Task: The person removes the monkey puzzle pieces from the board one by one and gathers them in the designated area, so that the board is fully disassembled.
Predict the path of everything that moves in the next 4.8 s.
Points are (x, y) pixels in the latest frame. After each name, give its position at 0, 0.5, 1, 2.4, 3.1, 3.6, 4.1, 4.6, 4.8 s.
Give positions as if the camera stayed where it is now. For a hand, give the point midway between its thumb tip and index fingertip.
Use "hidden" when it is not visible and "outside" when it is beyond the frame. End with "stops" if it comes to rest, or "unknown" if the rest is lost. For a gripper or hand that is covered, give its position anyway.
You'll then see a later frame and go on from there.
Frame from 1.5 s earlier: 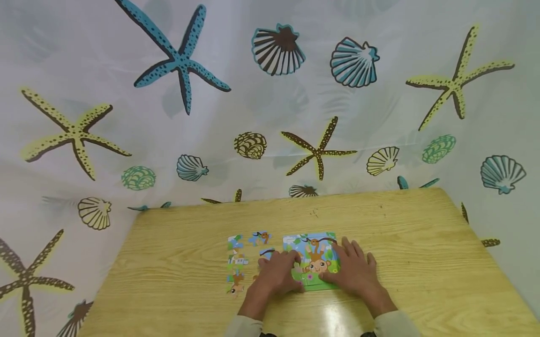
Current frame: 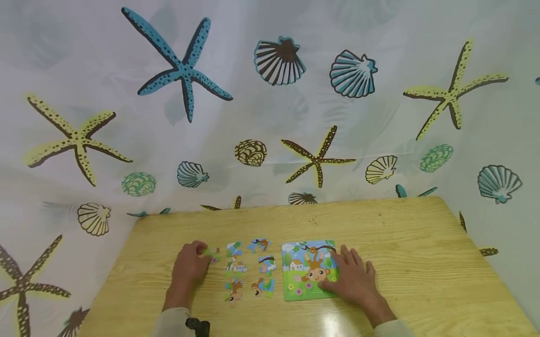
green puzzle piece with pink flower: (310, 291) (310, 291) (310, 291) (294, 284) (210, 279) stops
left hand: (201, 243) (262, 255) (294, 274) (273, 266) (196, 259) (202, 257) (287, 272) (309, 271) unknown

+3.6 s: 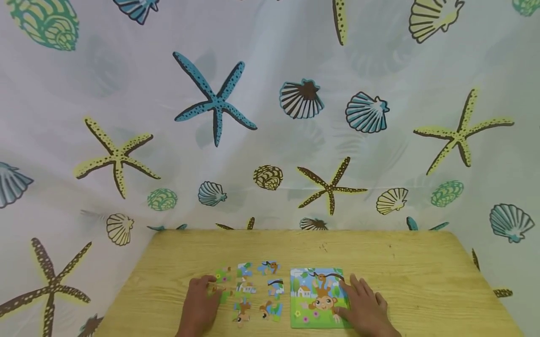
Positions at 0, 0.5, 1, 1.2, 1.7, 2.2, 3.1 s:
green corner puzzle piece: (335, 319) (335, 319) (335, 319) (335, 317) (335, 310) (335, 307) (244, 299)
left hand: (214, 273) (297, 294) (319, 296) unknown

